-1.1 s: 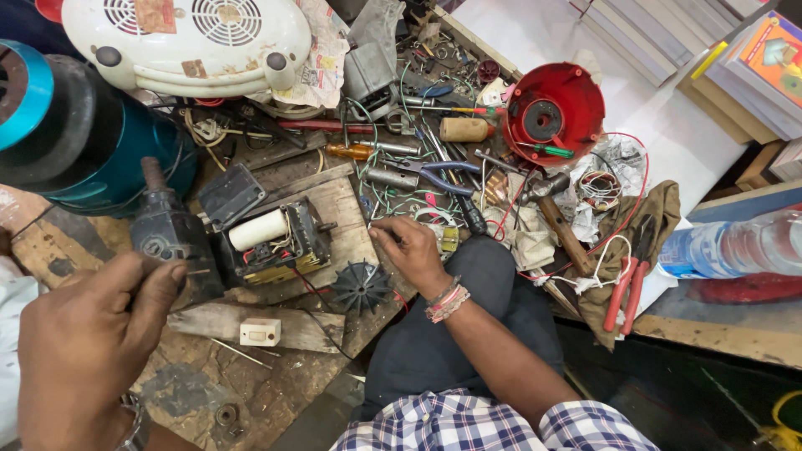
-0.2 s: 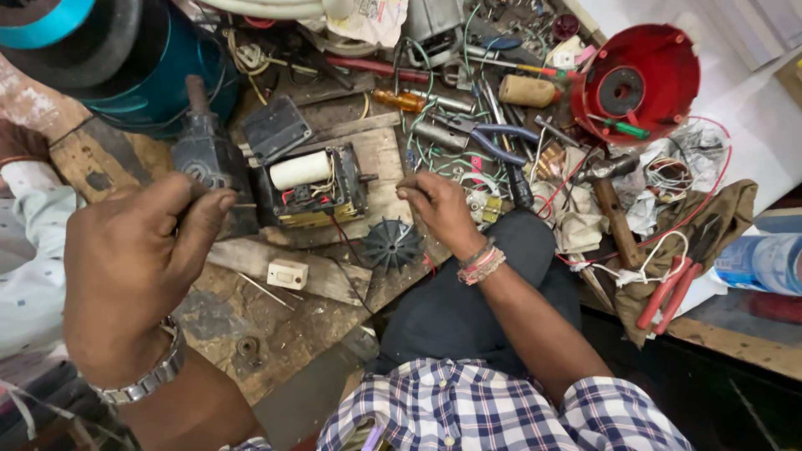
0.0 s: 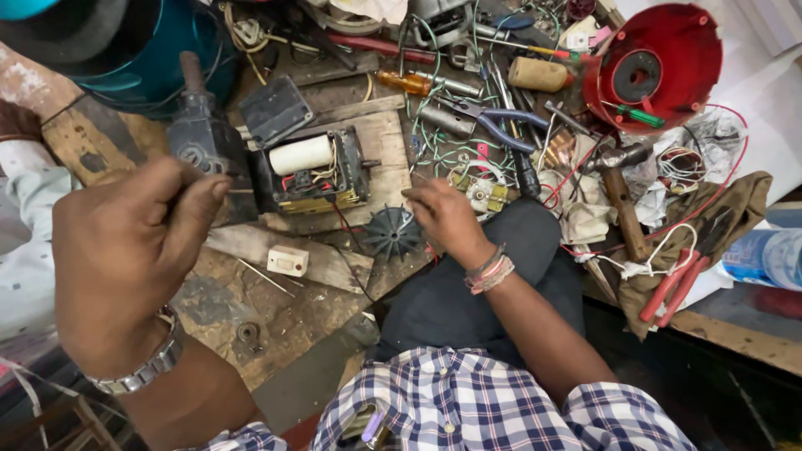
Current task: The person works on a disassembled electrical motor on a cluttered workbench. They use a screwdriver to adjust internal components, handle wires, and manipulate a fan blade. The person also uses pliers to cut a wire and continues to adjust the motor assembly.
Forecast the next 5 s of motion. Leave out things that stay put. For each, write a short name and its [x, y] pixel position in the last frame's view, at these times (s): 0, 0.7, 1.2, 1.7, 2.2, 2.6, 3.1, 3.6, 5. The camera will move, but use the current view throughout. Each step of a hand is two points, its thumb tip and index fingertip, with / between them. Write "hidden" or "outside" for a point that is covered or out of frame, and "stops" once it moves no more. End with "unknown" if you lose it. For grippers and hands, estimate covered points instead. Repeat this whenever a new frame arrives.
black plastic fan blade: [392, 233] [397, 231] [430, 197] [432, 186] [419, 174] [422, 176] [423, 180] [418, 184] [419, 202]
left hand: [224, 184]/[195, 198] [366, 264]/[372, 262] [393, 226]/[386, 217] [412, 220]/[411, 223] [395, 210]/[405, 214] [402, 214]/[411, 218] [407, 220]/[415, 220] [412, 224]/[415, 235] [399, 217]/[394, 210]
right hand: [410, 205]/[406, 193] [416, 219]/[398, 208] [469, 182]/[452, 168] [480, 145]/[474, 130] [443, 186]/[444, 171] [446, 186]/[443, 175] [439, 192]/[439, 182] [432, 194]/[431, 184] [427, 236]/[412, 181]

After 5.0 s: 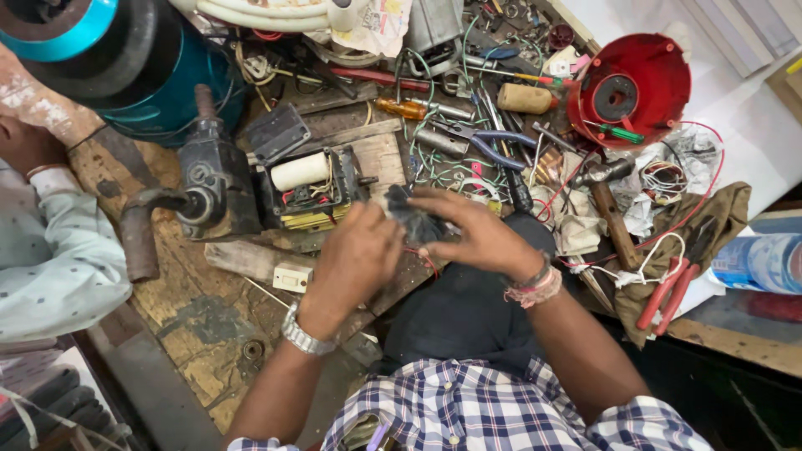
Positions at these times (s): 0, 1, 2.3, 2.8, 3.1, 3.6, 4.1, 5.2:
black plastic fan blade: [417, 218] [421, 214] [415, 204] [412, 205] [407, 181] [387, 174] [388, 180] [404, 201]
electric motor with gearbox and bent shaft: [261, 192] [261, 192] [261, 192] [261, 192] [261, 192] [261, 192] [261, 192] [273, 218]
left hand: [399, 234]/[394, 228] [411, 215]/[408, 206] [403, 213]/[405, 201] [403, 213]/[402, 199] [345, 190]/[342, 177] [207, 201]/[202, 177] [249, 222]/[253, 207] [292, 351]/[302, 314]
right hand: [426, 252]/[411, 200] [444, 231]/[434, 196] [421, 253]/[421, 191] [418, 253]/[419, 194] [415, 213]/[420, 163] [394, 205]/[393, 159] [393, 218]/[392, 166] [413, 236]/[419, 187]

